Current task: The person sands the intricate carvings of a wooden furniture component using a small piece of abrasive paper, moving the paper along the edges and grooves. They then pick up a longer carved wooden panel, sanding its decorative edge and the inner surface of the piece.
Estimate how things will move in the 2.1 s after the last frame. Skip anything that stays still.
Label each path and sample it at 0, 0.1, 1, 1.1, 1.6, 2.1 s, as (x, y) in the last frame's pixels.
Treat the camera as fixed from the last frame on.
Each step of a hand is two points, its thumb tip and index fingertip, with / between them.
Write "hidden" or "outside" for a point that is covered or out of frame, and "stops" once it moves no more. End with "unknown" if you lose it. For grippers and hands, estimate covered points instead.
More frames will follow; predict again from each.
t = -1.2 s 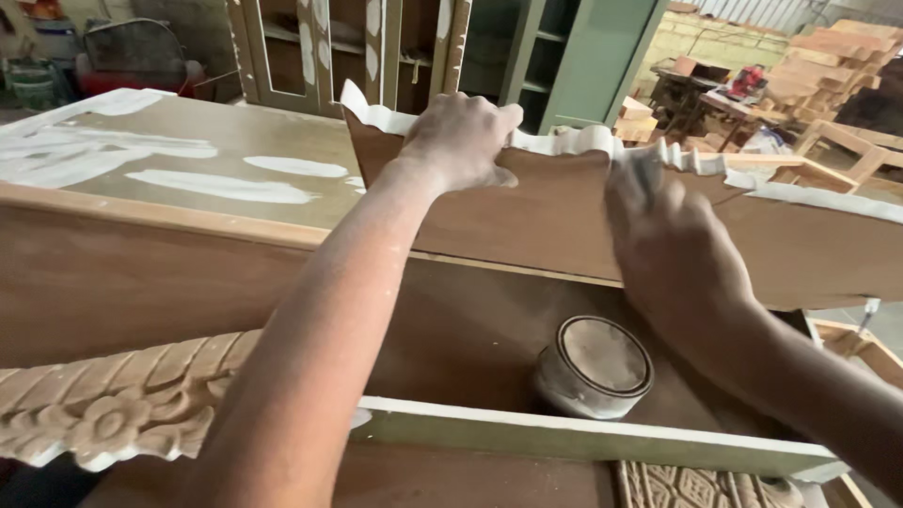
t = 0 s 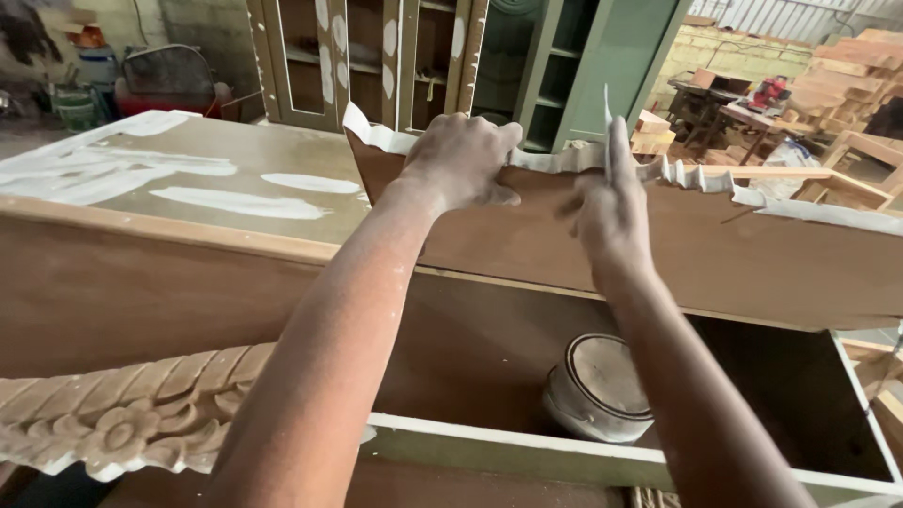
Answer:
small gray sandpaper piece: (608, 134) (602, 180) (583, 180) (571, 165) (580, 175) (573, 174)
right hand: (588, 201)/(614, 127) (600, 201)/(622, 122) (594, 223)/(596, 138) (585, 198)/(582, 114) (594, 220)/(594, 134) (593, 207)/(577, 125)

